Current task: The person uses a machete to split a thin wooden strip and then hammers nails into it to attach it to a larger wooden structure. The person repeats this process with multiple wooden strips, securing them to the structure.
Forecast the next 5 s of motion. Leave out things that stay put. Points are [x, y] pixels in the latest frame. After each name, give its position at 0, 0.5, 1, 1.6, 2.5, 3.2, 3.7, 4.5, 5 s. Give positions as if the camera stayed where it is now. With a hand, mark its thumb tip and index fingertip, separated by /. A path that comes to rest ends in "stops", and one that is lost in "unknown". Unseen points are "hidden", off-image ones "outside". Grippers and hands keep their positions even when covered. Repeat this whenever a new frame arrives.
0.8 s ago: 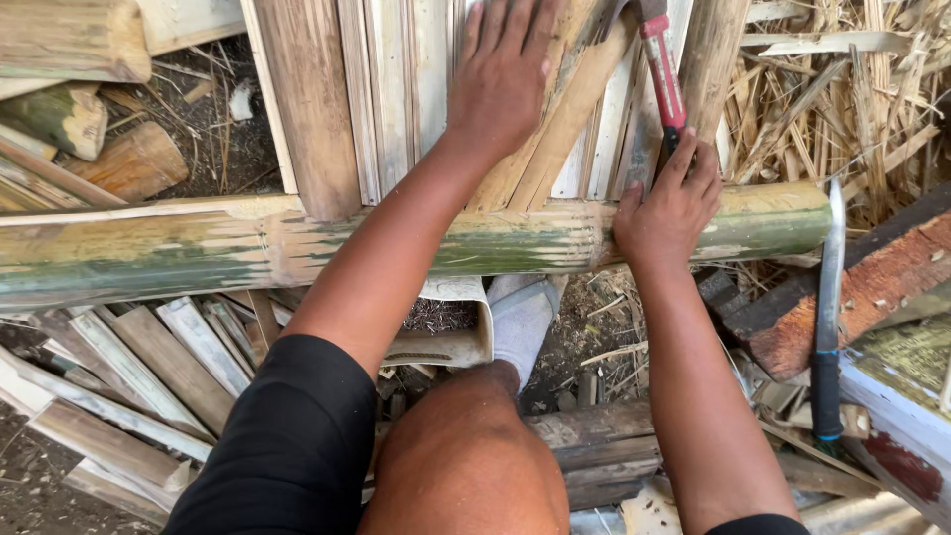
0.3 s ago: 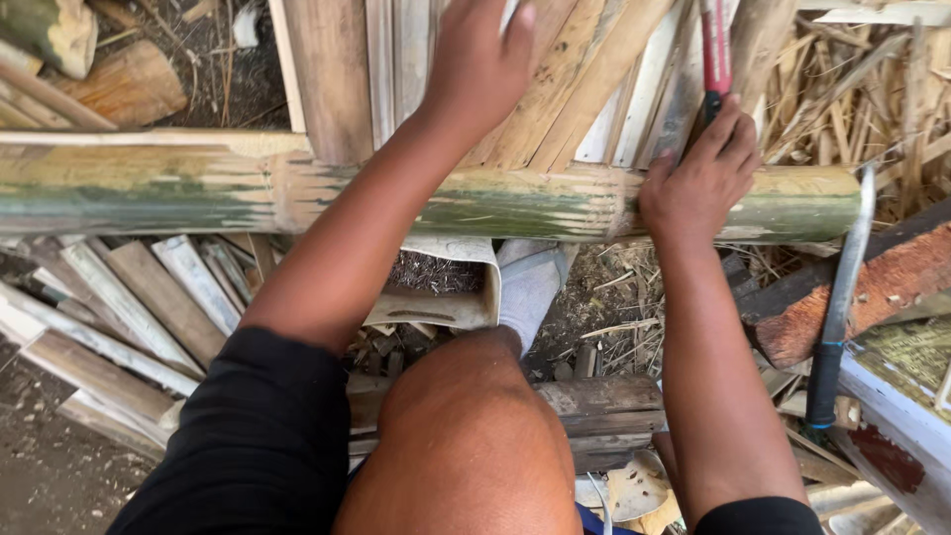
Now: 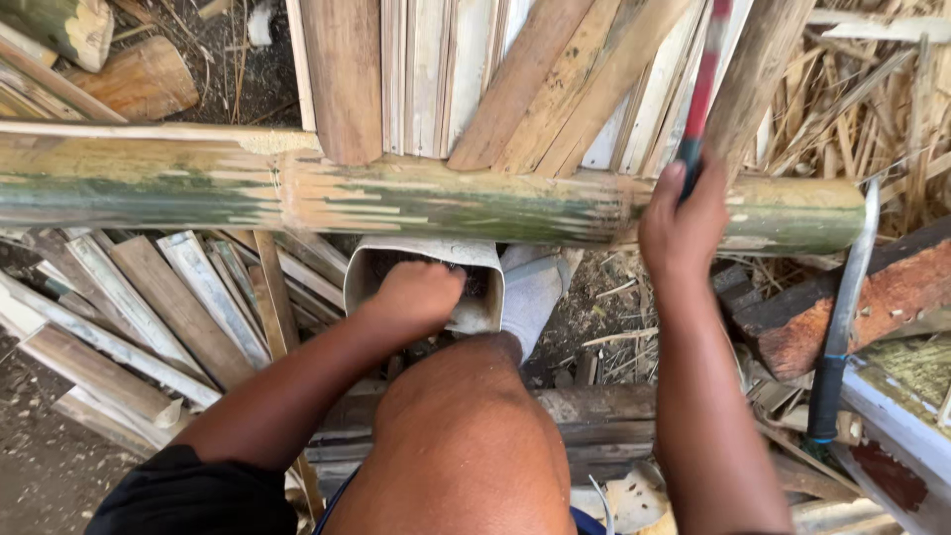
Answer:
claw hammer with red handle: [704, 82] [620, 233] [530, 221] [521, 214] [527, 197] [510, 205] [556, 200] [584, 210] [569, 198]
left hand: [451, 299]/[446, 293] [451, 295]/[445, 289] [430, 287]/[431, 287] [432, 184]/[430, 172] [459, 161]/[458, 158] [457, 164]/[453, 151] [463, 165]/[459, 161] [583, 30]/[566, 30] [576, 46]/[564, 52]
right hand: [672, 170]/[694, 150] [594, 279]/[606, 276] [535, 271]/[552, 261] [527, 260]/[543, 258] [543, 240]/[550, 260] [532, 257]/[549, 263] [545, 261]/[553, 270] [580, 262]/[582, 283] [577, 259]/[573, 266]

